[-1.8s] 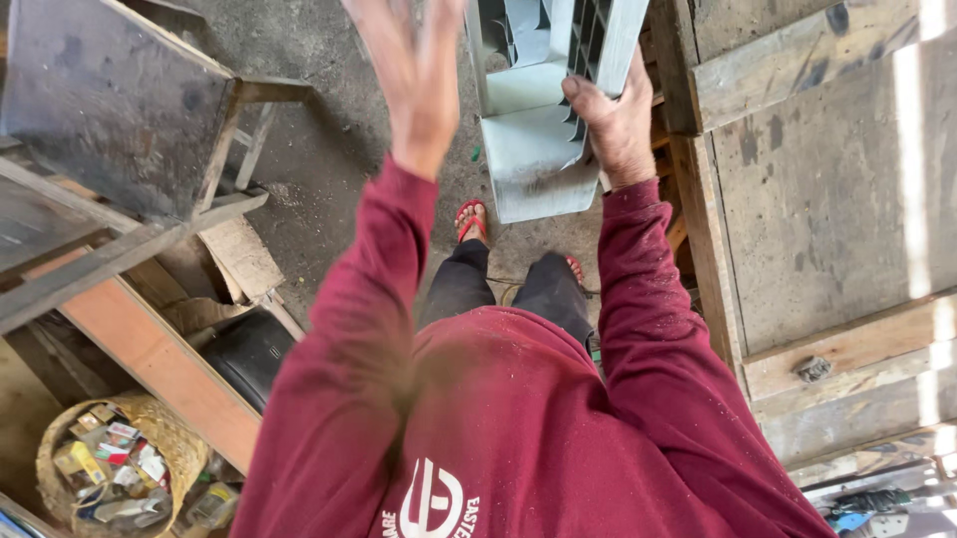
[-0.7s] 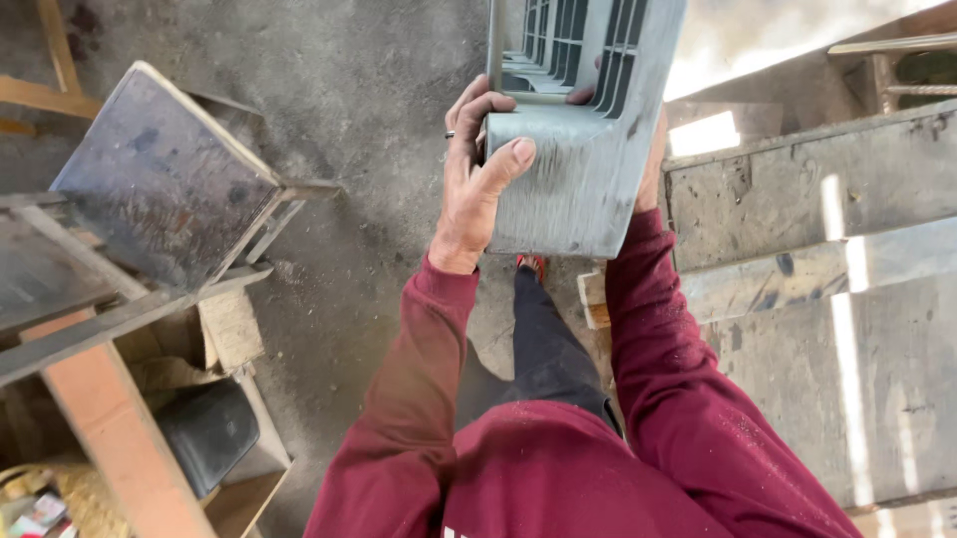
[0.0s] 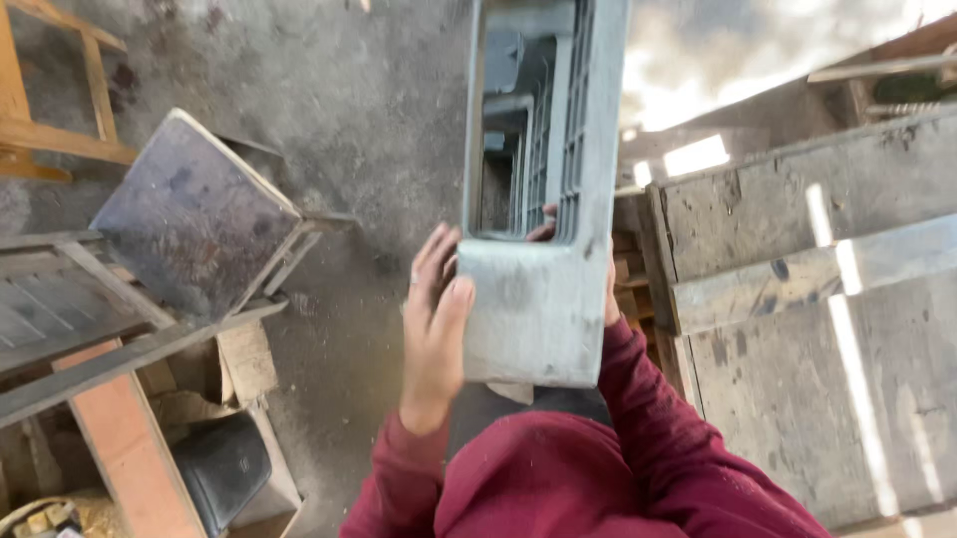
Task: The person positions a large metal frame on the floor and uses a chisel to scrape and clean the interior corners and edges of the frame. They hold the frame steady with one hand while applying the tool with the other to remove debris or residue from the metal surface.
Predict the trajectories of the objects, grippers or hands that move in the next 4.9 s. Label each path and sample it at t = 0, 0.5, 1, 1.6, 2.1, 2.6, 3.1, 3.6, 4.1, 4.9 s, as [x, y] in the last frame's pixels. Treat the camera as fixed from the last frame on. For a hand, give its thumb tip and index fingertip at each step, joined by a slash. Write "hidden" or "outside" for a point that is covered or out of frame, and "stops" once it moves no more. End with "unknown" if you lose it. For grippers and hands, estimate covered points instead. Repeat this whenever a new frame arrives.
large grey plastic pallet frame: [541, 164] [564, 147] [482, 214] [329, 313] [305, 331] [318, 323] [359, 310] [403, 242] stops
left hand: [462, 282]/[450, 239] [463, 361]/[471, 369] [290, 463]/[314, 476] outside [278, 463]/[207, 471] [283, 442]/[170, 489] [288, 429]/[221, 471] [466, 441]/[467, 446] [429, 446]/[426, 436] outside
right hand: [603, 226]/[552, 202] [605, 233]/[550, 225] [489, 365]/[441, 350] outside/[218, 510] [369, 491]/[365, 464] [502, 416]/[496, 402] [509, 431]/[499, 416] [483, 435]/[473, 426] [436, 438]/[428, 427] [403, 477]/[399, 465]

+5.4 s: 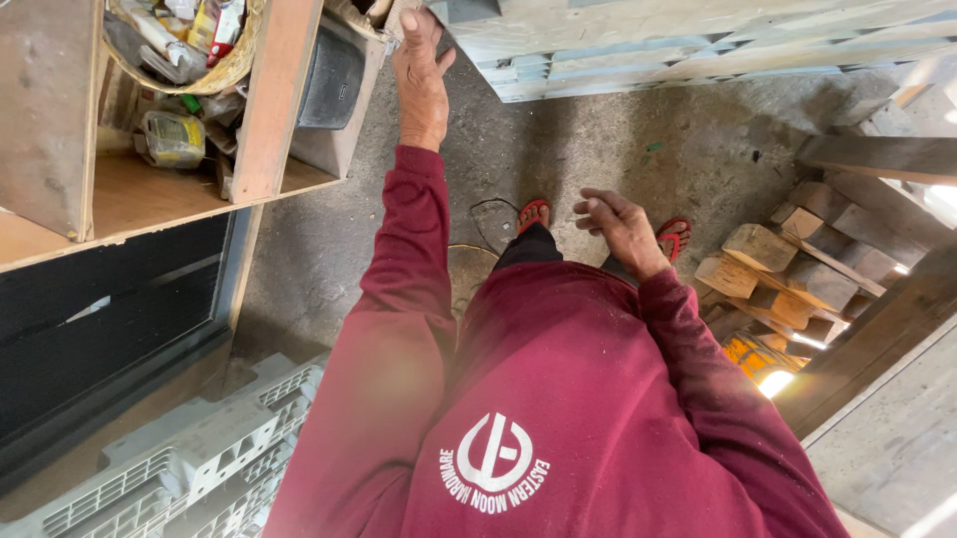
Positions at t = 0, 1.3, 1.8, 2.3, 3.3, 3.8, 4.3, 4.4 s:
large grey plastic pallet frame: [673, 37] [703, 14] [648, 140] stops
left hand: [409, 37]/[432, 4] outside [600, 207]/[573, 166] [677, 243]/[657, 205] [697, 486]/[720, 478] outside outside outside
right hand: [594, 204]/[583, 192] [621, 234]/[606, 226] [687, 228]/[673, 215] [668, 255]/[670, 240] [702, 435]/[706, 420] outside outside outside

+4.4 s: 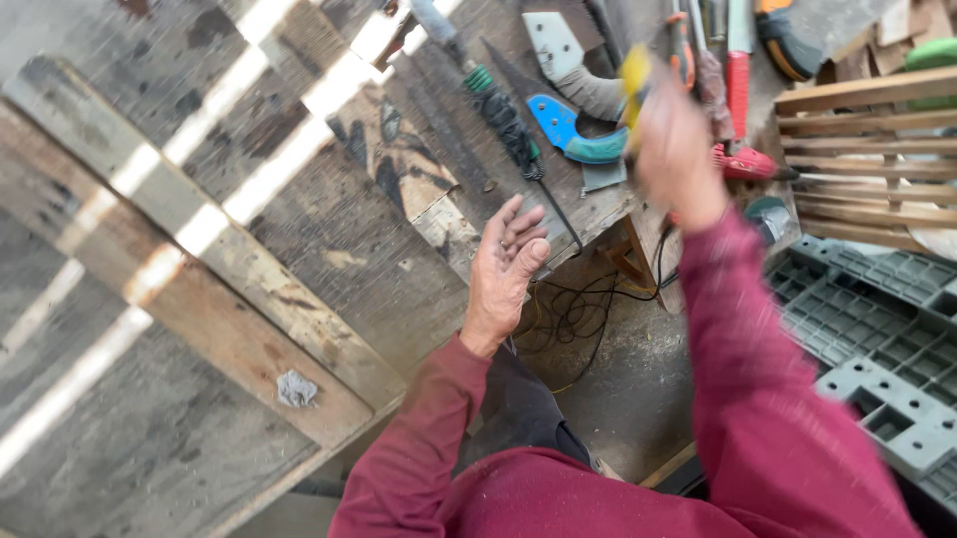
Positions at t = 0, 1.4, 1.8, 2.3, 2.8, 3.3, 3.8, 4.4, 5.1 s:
yellow-handled needle-nose pliers: [637, 75] [396, 392] [394, 533] outside outside outside outside outside outside
green-handled soldering iron with chisel tip: [465, 63] [447, 332] [361, 458] outside [344, 534] stops
left hand: [541, 245]/[521, 202] [398, 379]/[396, 379] [397, 526]/[390, 531] outside outside outside outside outside outside
right hand: [638, 115]/[639, 101] [478, 346]/[471, 335] [399, 437]/[394, 430] [392, 511]/[383, 509] [392, 503]/[380, 508] stops

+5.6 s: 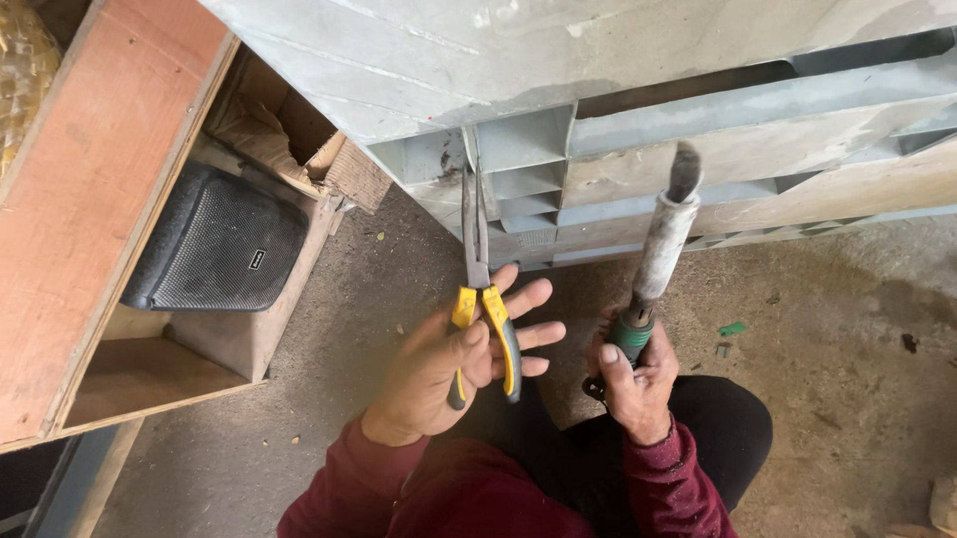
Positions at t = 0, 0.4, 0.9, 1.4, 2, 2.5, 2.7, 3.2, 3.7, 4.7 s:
yellow-handled needle-nose pliers: [478, 294] [472, 246] [480, 226] [485, 228] [502, 225] [519, 227] [525, 225] [506, 234] [486, 216] [446, 289]
green-handled soldering iron with chisel tip: [650, 281] [637, 287] [657, 278] [663, 271] [668, 267] [675, 264] [683, 261] [683, 265] [670, 257] [591, 273]
left hand: [477, 321]/[510, 266] [465, 273]/[519, 241] [464, 228]/[539, 225] [483, 236]/[505, 247] [485, 233]/[512, 251] [511, 239]/[538, 257] [521, 238]/[548, 249] [495, 241]/[543, 245] [490, 227]/[514, 241] [470, 300]/[478, 257]
right hand: [609, 346]/[613, 314] [609, 349]/[605, 316] [625, 345]/[615, 311] [631, 336]/[618, 308] [635, 332]/[621, 305] [642, 325]/[627, 301] [648, 322]/[631, 301] [645, 328]/[631, 304] [638, 322]/[624, 303] [603, 363]/[614, 305]

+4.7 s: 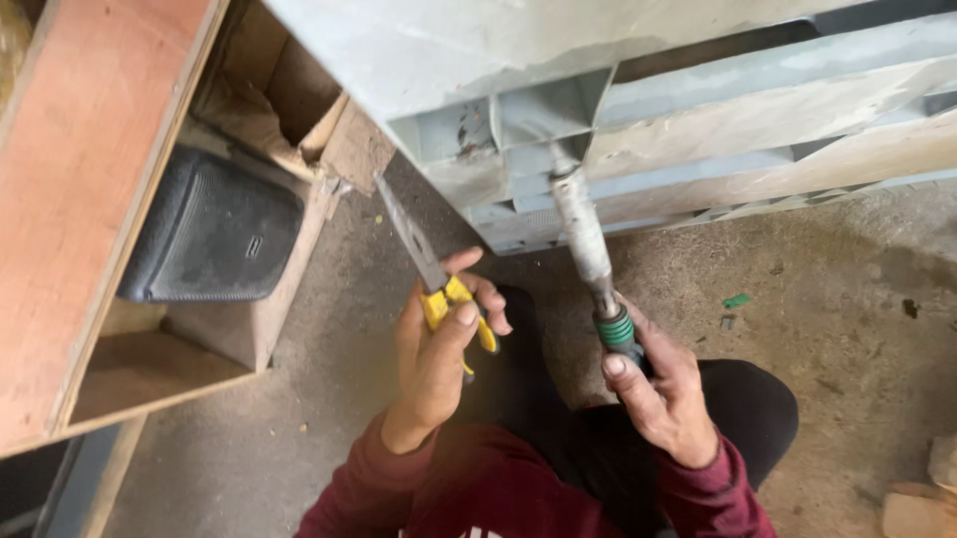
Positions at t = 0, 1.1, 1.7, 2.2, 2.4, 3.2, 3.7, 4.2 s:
yellow-handled needle-nose pliers: [443, 296] [499, 311] stops
green-handled soldering iron with chisel tip: [594, 266] [541, 275] [535, 281] [531, 278] [535, 284] [534, 281] stops
left hand: [469, 305]/[474, 258] [389, 223]/[383, 181] [390, 218]/[371, 180] [368, 210]/[341, 176] [366, 210]/[349, 174] [368, 208]/[344, 173] [371, 212]/[356, 179] [365, 204]/[373, 187]
right hand: [612, 359]/[620, 297] [593, 370]/[583, 301] [591, 376]/[586, 298] [585, 369]/[584, 292] [588, 371]/[578, 304] [583, 367]/[579, 295] [590, 356]/[582, 284] [591, 359]/[583, 290]

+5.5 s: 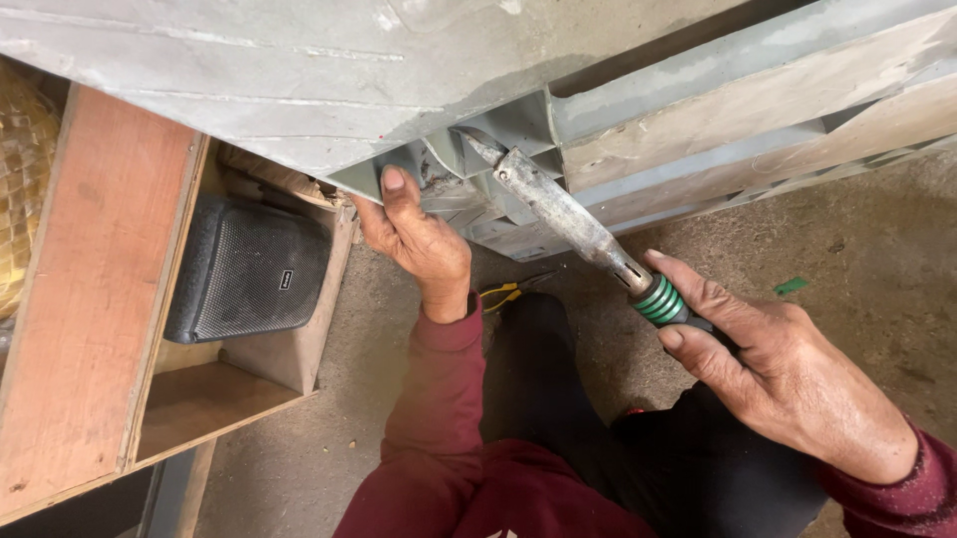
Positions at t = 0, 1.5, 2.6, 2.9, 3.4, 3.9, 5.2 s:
green-handled soldering iron with chisel tip: [601, 248] [630, 248] [658, 258] [651, 258] [662, 267] [658, 270] [666, 274]
left hand: [388, 175]/[358, 137] [407, 172]/[371, 132] outside [466, 293]/[392, 258] [446, 177]/[392, 133] [452, 173]/[394, 132] [459, 165]/[421, 129]
right hand: [666, 344]/[661, 263] [709, 362]/[696, 285] [729, 373]/[735, 275] [724, 381]/[735, 284] [754, 397]/[744, 306] [731, 402]/[722, 309] [741, 405]/[734, 311]

